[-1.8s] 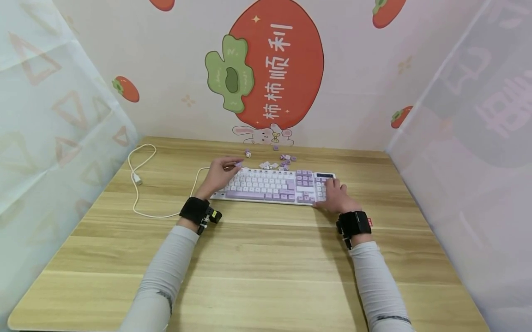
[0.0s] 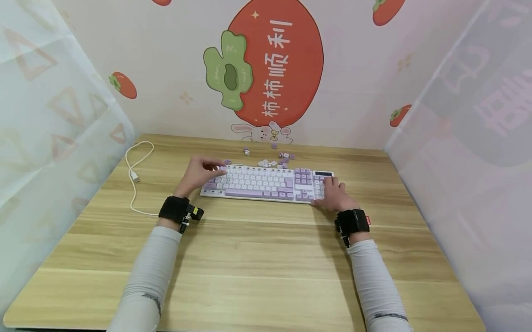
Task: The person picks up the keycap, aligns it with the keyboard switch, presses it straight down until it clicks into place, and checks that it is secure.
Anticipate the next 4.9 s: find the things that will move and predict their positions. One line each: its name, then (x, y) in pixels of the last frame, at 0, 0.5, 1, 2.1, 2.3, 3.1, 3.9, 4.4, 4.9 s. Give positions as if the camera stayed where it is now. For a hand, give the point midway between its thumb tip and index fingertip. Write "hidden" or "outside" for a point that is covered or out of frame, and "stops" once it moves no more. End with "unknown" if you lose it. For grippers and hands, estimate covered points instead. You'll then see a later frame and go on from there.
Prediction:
purple keycap: (223, 169) (221, 180) (217, 182) (205, 188) (205, 189) (204, 192) hidden hidden hidden
left hand: (220, 168) (217, 181) (214, 183) (199, 189) (200, 190) (198, 194) (206, 188) (223, 162) (226, 163)

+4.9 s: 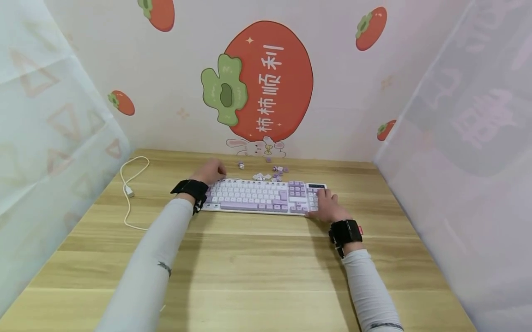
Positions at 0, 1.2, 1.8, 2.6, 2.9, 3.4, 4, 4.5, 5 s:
purple keycap: hidden (221, 160) (225, 157) (229, 163) (228, 165) (230, 171) (220, 199) (218, 203) hidden
left hand: (222, 175) (222, 159) (222, 155) (224, 164) (225, 165) (226, 170) (216, 200) (213, 205) (212, 205)

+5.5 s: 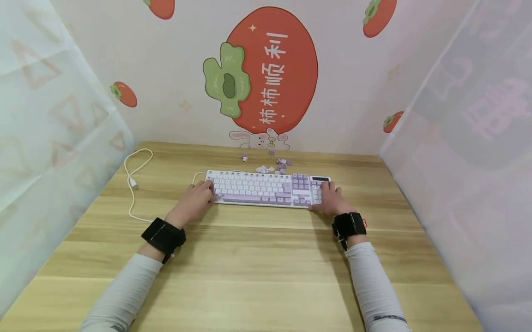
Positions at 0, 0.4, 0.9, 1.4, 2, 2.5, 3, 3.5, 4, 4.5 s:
left hand: (207, 203) (214, 200) (214, 199) (216, 199) (216, 199) (215, 198) (216, 197) (212, 201) (212, 200) (232, 166)

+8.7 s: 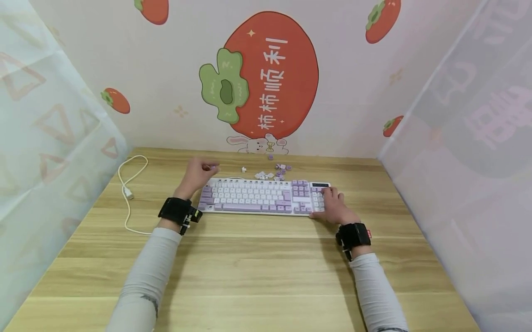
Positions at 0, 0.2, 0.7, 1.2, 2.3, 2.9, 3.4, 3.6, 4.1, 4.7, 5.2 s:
purple keycap: (213, 169) (209, 171) (208, 177) stops
white keycap: (258, 176) (258, 176) (258, 176) (258, 176) (258, 176) (258, 176) (258, 176) (259, 176) (261, 175) (260, 165) (255, 158)
left hand: (214, 167) (207, 169) (205, 178) (206, 178) (202, 178) (222, 172) (253, 162) (263, 166) (258, 175) (259, 166) (256, 159)

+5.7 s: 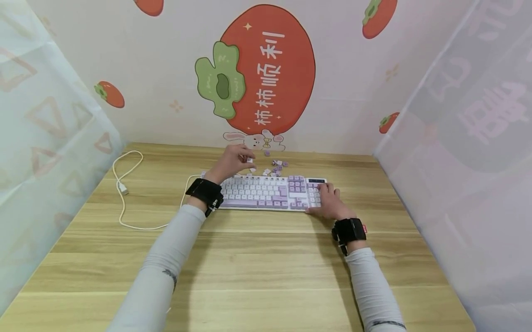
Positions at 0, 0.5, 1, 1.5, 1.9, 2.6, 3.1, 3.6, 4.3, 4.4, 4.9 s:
white keycap: (249, 160) (246, 161) (257, 170) (274, 175) (275, 176) (273, 176) hidden hidden hidden hidden (273, 176)
left hand: (252, 163) (247, 163) (256, 171) (272, 176) (272, 178) (268, 179) (268, 179) (266, 182) (266, 183) (265, 184) (245, 165)

